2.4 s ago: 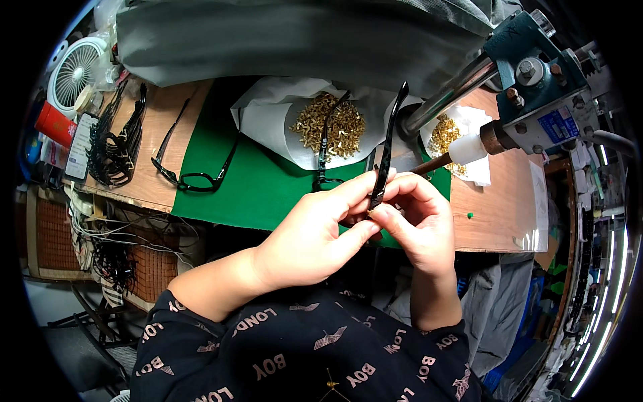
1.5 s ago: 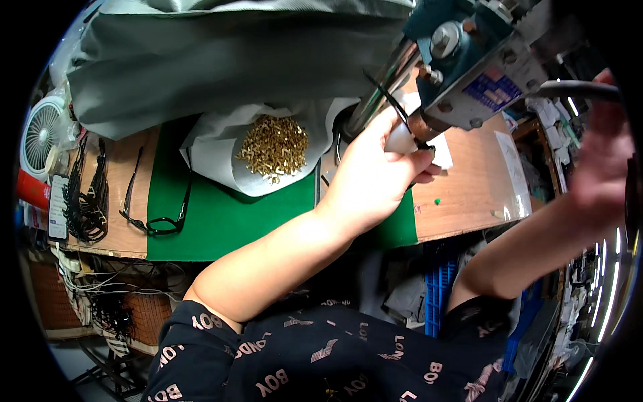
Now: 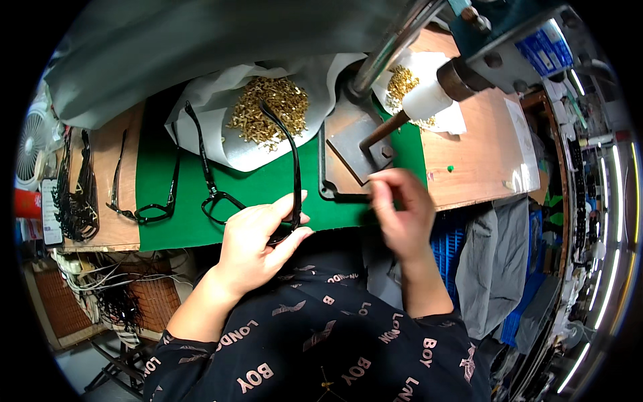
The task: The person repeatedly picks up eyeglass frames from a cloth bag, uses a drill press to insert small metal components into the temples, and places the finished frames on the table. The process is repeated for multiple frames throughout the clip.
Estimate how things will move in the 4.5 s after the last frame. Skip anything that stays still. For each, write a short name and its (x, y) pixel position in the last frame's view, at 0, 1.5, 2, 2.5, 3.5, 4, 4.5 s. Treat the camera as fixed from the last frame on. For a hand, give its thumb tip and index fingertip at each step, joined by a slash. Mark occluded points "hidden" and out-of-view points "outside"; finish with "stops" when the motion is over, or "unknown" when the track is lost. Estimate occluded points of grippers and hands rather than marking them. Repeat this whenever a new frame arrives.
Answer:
black eyeglass frame: (256, 206) (315, 216) (403, 105) (302, 199) (140, 205) stops
black eyeglass frame: hidden hidden hidden hidden hidden (67, 270) (149, 246)
left hand: (304, 232)/(302, 191) (352, 252)/(352, 168) (457, 131)/(446, 79) (332, 203)/(331, 141) outside unknown
right hand: (379, 186)/(379, 178) (345, 216)/(349, 219) unknown

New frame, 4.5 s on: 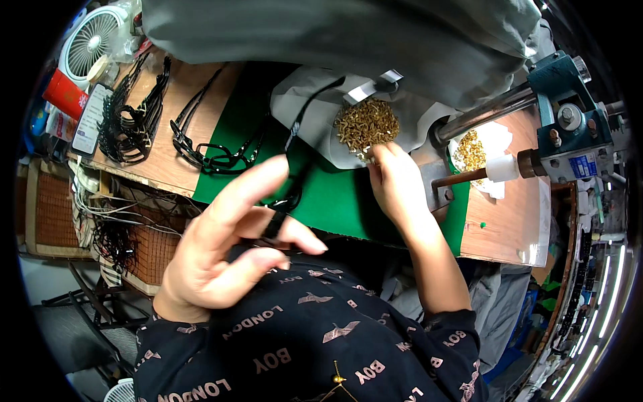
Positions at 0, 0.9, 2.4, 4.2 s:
black eyeglass frame: (284, 196) (359, 201) (382, 213) (499, 169)
left hand: (284, 263)/(290, 172) (369, 236)/(391, 193) (404, 254)/(431, 208) (507, 174)/(511, 149)
right hand: (373, 169)/(374, 162) (384, 232)/(389, 224) (402, 244)/(410, 220) unknown

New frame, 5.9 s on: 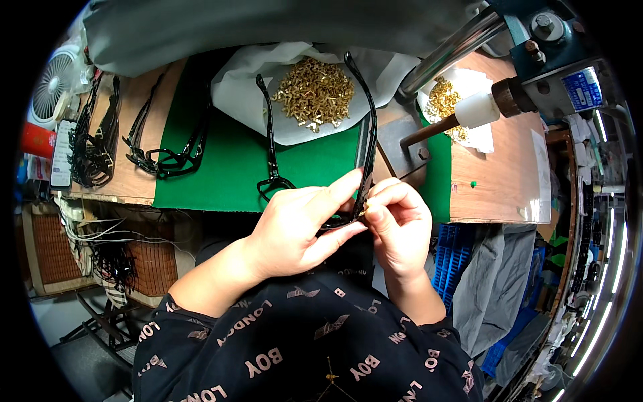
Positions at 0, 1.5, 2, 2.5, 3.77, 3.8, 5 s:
black eyeglass frame: (167, 158) (167, 158) (177, 167) (148, 125) stops
black eyeglass frame: (320, 193) (375, 147) (180, 176) (155, 124) stops
black eyeglass frame: hidden hidden hidden hidden (186, 207) (176, 198) (280, 178)
black eyeglass frame: (158, 157) (158, 157) (158, 159) (140, 127) stops
left hand: (347, 226)/(359, 169) (412, 178)/(416, 109) (188, 182)/(167, 161) unknown

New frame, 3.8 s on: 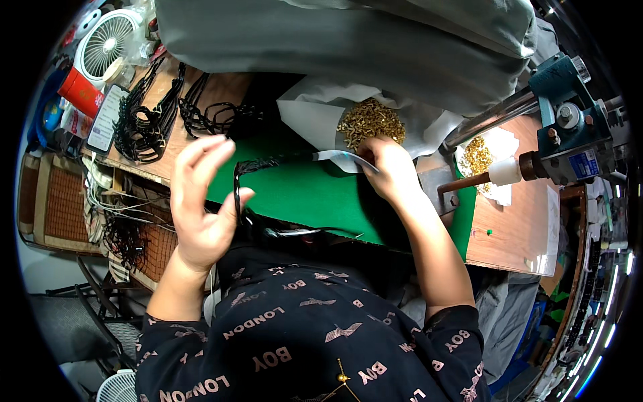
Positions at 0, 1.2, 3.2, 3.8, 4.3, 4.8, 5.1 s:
black eyeglass frame: (256, 196) (344, 200) (439, 186) (337, 194) (316, 194) (341, 203) (343, 206)
left hand: (245, 187)/(239, 151) (353, 237)/(377, 191) (429, 147)/(435, 152) (327, 183)/(313, 134) (349, 230)/(361, 205) (368, 248)/(387, 210) (367, 250)/(388, 213)
right hand: (363, 160)/(365, 154) (397, 231)/(393, 220) unknown

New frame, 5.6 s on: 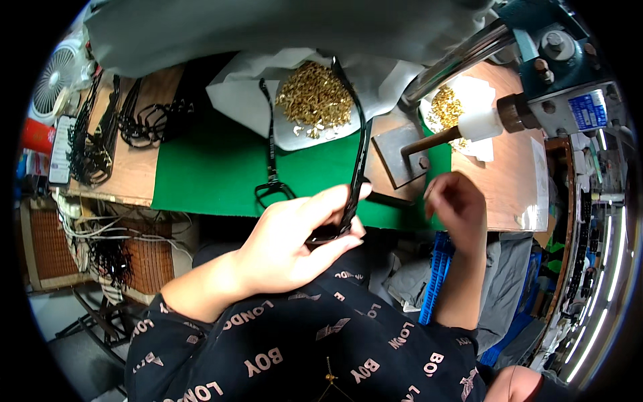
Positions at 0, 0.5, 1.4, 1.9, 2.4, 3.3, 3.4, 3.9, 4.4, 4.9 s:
black eyeglass frame: (311, 201) (319, 193) (367, 213) (470, 127) (324, 196) (159, 126) stops
small gold metal piece: (410, 188) (364, 226) hidden hidden hidden hidden hidden hidden hidden hidden
left hand: (350, 241)/(364, 186) (355, 221)/(354, 157) (381, 258)/(412, 171) (504, 152)/(487, 116) (358, 200)/(391, 138) unknown
right hand: (427, 195)/(432, 193) (352, 237)/(370, 221) (390, 231)/(396, 231) unknown

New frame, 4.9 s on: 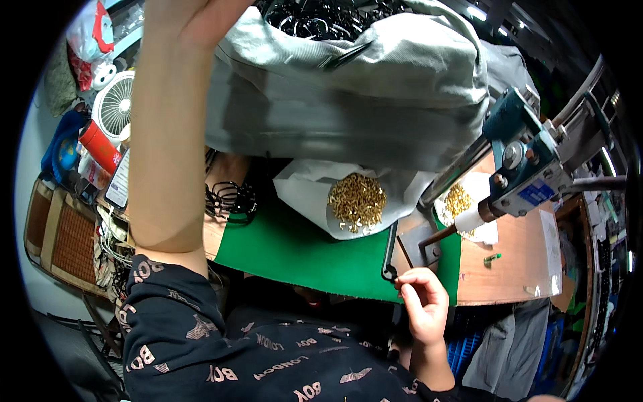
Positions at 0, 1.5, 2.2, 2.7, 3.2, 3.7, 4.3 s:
black eyeglass frame: (301, 25) (344, 273) (393, 255) (464, 207) (454, 218) (306, 260) (303, 267)
metal press lever: (601, 184) (601, 184) (601, 184) (601, 184) (593, 185) (605, 164) (605, 164)
small gold metal piece: hidden (349, 294) (398, 267) hidden hidden hidden hidden
left hand: outside (348, 309)/(360, 254) (403, 272)/(410, 229) (483, 235)/(482, 198) (466, 234)/(464, 199) (271, 231)/(268, 211) (339, 289)/(346, 265)
right hand: (399, 289)/(398, 281) (350, 297)/(353, 290) (408, 296)/(402, 281) (565, 235)/(575, 213) (595, 269)/(599, 234) (450, 225)/(454, 224) (451, 254)/(457, 252)

